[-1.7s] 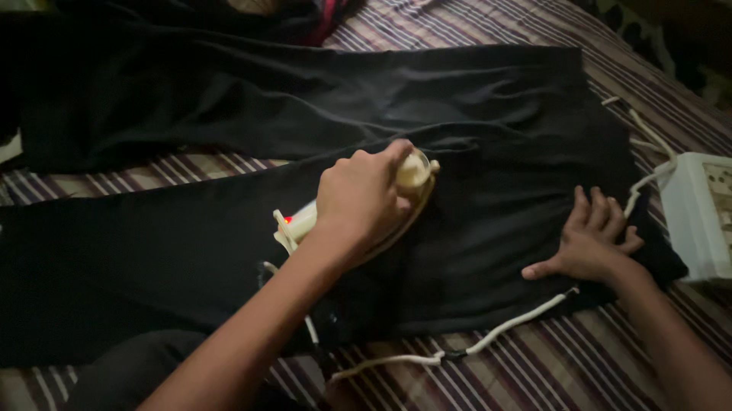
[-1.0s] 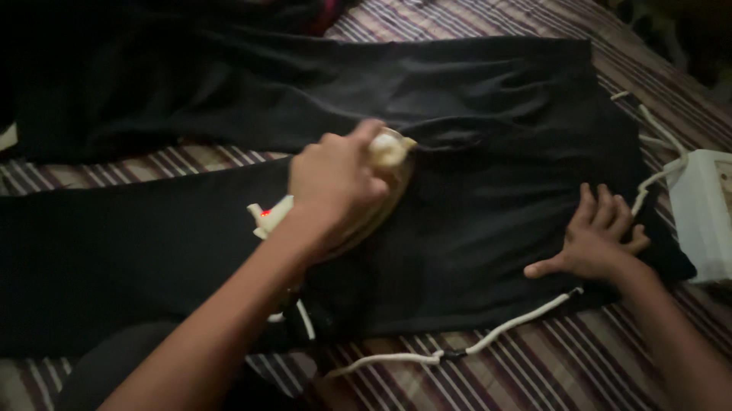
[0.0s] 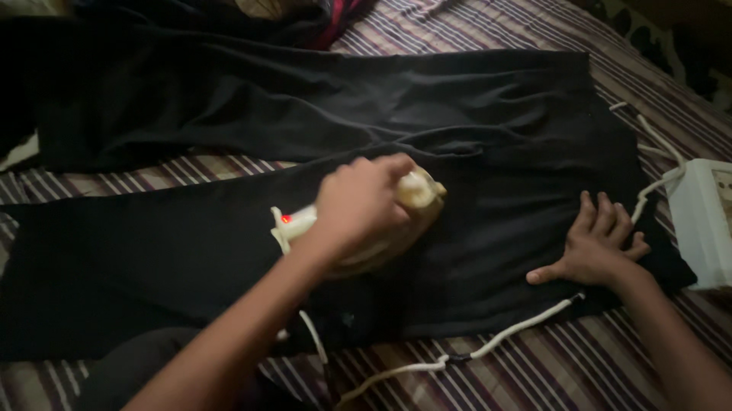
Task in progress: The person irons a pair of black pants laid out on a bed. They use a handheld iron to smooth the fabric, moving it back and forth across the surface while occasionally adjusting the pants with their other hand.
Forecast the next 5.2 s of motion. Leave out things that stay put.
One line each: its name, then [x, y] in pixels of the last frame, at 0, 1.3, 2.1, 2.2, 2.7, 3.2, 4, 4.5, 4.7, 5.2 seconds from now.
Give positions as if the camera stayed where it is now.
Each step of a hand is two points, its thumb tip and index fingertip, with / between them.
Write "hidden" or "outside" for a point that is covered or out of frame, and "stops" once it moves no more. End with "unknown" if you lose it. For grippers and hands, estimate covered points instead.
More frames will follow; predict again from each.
cream and chrome electric iron: [360, 223] [338, 293] [249, 260] [236, 240] [195, 268] [148, 222] [103, 228] [171, 236] [183, 226] [282, 236]
left hand: [402, 208]/[415, 173] [389, 297]/[391, 256] [279, 281]/[295, 234] [277, 241]/[281, 188] [234, 282]/[252, 235] [198, 222]/[199, 177] [153, 214]/[141, 169] [221, 231]/[213, 179] [227, 215]/[218, 177] [328, 237]/[326, 188]
right hand: [529, 278]/[591, 197] [515, 280]/[569, 205] [512, 275]/[566, 206] [509, 275]/[563, 205] [506, 276]/[558, 206] [501, 274]/[553, 206] [508, 270]/[559, 203] [505, 276]/[558, 204] [507, 274]/[561, 201] [510, 276]/[563, 200]

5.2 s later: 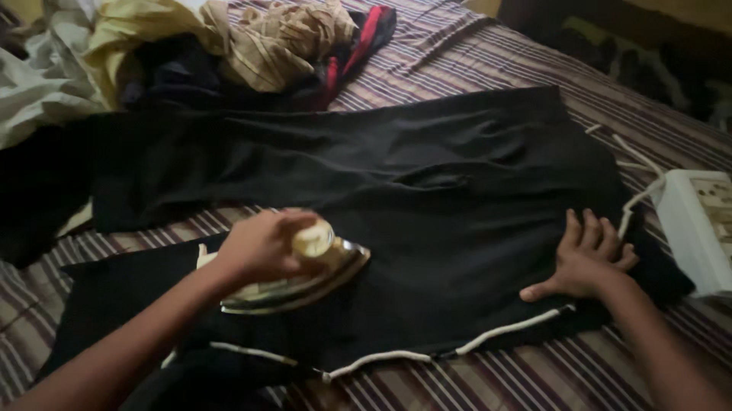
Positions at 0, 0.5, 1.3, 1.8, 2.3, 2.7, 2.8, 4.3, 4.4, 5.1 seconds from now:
cream and chrome electric iron: [286, 272] [374, 270] [471, 251] [499, 214] [330, 281] [410, 255] [454, 242] [398, 227] [412, 222] [318, 250]
left hand: [327, 269]/[324, 224] [416, 272]/[418, 233] [516, 268]/[525, 227] [556, 210]/[548, 182] [375, 268]/[362, 240] [455, 253]/[444, 224] [509, 229]/[492, 205] [470, 218]/[432, 200] [487, 205]/[446, 202] [348, 197]/[329, 211]
right hand: [527, 297]/[576, 214] [532, 294]/[589, 209] [592, 321]/[653, 237] [601, 322]/[660, 234] [590, 321]/[638, 235] [590, 322]/[632, 237] [595, 325]/[641, 239] [599, 309]/[647, 226] [599, 309]/[644, 226] [603, 309]/[647, 217]

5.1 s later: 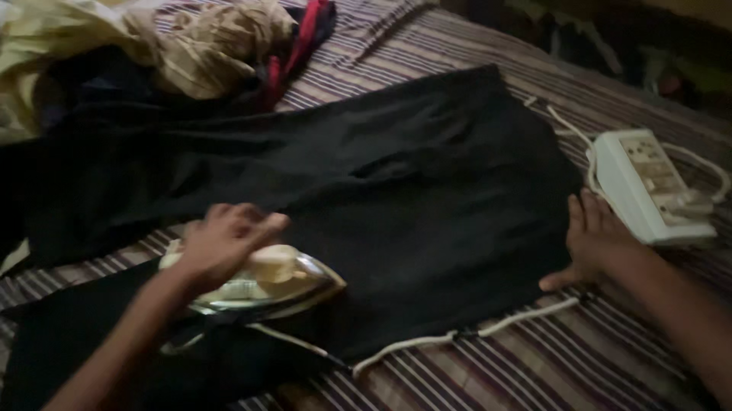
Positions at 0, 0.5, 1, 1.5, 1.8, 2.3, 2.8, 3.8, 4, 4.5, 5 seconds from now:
cream and chrome electric iron: [254, 281] [335, 251] [371, 233] [229, 284] [276, 267] [397, 243] [276, 279] [426, 254] [336, 263] [249, 283] [411, 224]
left hand: [279, 220]/[264, 234] [390, 189]/[362, 168] [440, 210]/[391, 163] [271, 240]/[232, 210] [337, 229]/[291, 191] [479, 224]/[418, 169] [323, 241]/[271, 195] [512, 235]/[446, 172] [401, 222]/[348, 195] [297, 238]/[251, 191] [488, 197]/[431, 140]
right hand: [546, 294]/[576, 199] [558, 295]/[588, 199] [560, 290]/[589, 196] [561, 285]/[589, 192] [561, 286]/[589, 192] [562, 284]/[593, 189] [564, 281]/[595, 184] [581, 286]/[612, 187] [587, 283]/[616, 182] [578, 281]/[604, 183] [572, 281]/[604, 184]

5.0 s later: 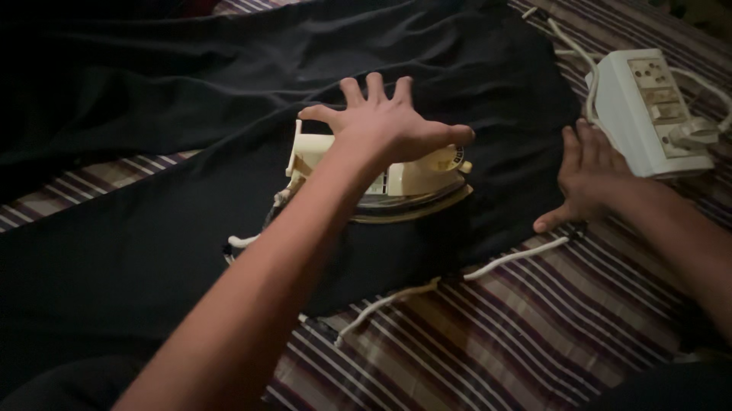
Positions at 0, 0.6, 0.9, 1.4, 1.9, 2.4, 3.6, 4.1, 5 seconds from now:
cream and chrome electric iron: [380, 175] [165, 262] [230, 229] [372, 166] [227, 265] [322, 232] [275, 247] [305, 260] [371, 242]
left hand: [462, 141]/[399, 80] [215, 198]/[156, 160] [288, 180]/[241, 127] [451, 121]/[396, 83] [286, 233]/[249, 186] [392, 203]/[351, 142] [344, 222]/[306, 154] [376, 248]/[332, 177] [455, 237]/[405, 156]

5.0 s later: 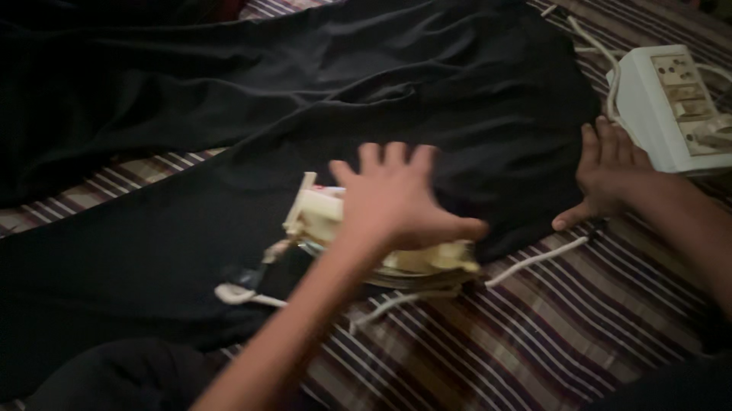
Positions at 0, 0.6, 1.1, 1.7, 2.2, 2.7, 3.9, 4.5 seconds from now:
cream and chrome electric iron: [387, 240] [227, 235] [240, 233] [377, 205] [172, 228] [343, 203] [329, 207] [316, 232]
left hand: [472, 237]/[422, 153] [287, 212]/[234, 152] [296, 185]/[248, 169] [436, 176]/[393, 142] [209, 174]/[173, 180] [402, 162]/[359, 147] [332, 209]/[371, 161] [349, 236]/[385, 195]
right hand: [556, 226]/[589, 127] [558, 222]/[593, 126] [555, 224]/[588, 128] [562, 225]/[595, 125] [558, 226]/[587, 128] [564, 224]/[597, 124] [572, 218]/[593, 133] [591, 228]/[616, 129]

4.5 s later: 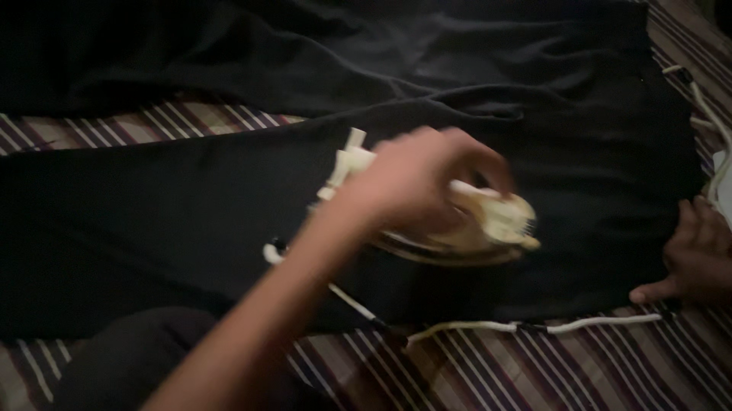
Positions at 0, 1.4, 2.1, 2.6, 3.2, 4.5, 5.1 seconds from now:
cream and chrome electric iron: [428, 211] [331, 133] [369, 194] [466, 217] [426, 198] [441, 166] [488, 219]
left hand: [465, 224]/[513, 195] [331, 124]/[335, 83] [378, 196]/[381, 175] [523, 229]/[503, 190] [489, 200]/[459, 176] [478, 146]/[468, 111] [547, 213]/[518, 184]
right hand: [627, 287]/[683, 200] [583, 236]/[587, 180] [592, 244]/[612, 175] [590, 281]/[612, 181] [589, 282]/[628, 168] [589, 276]/[655, 182] [589, 278]/[654, 184]

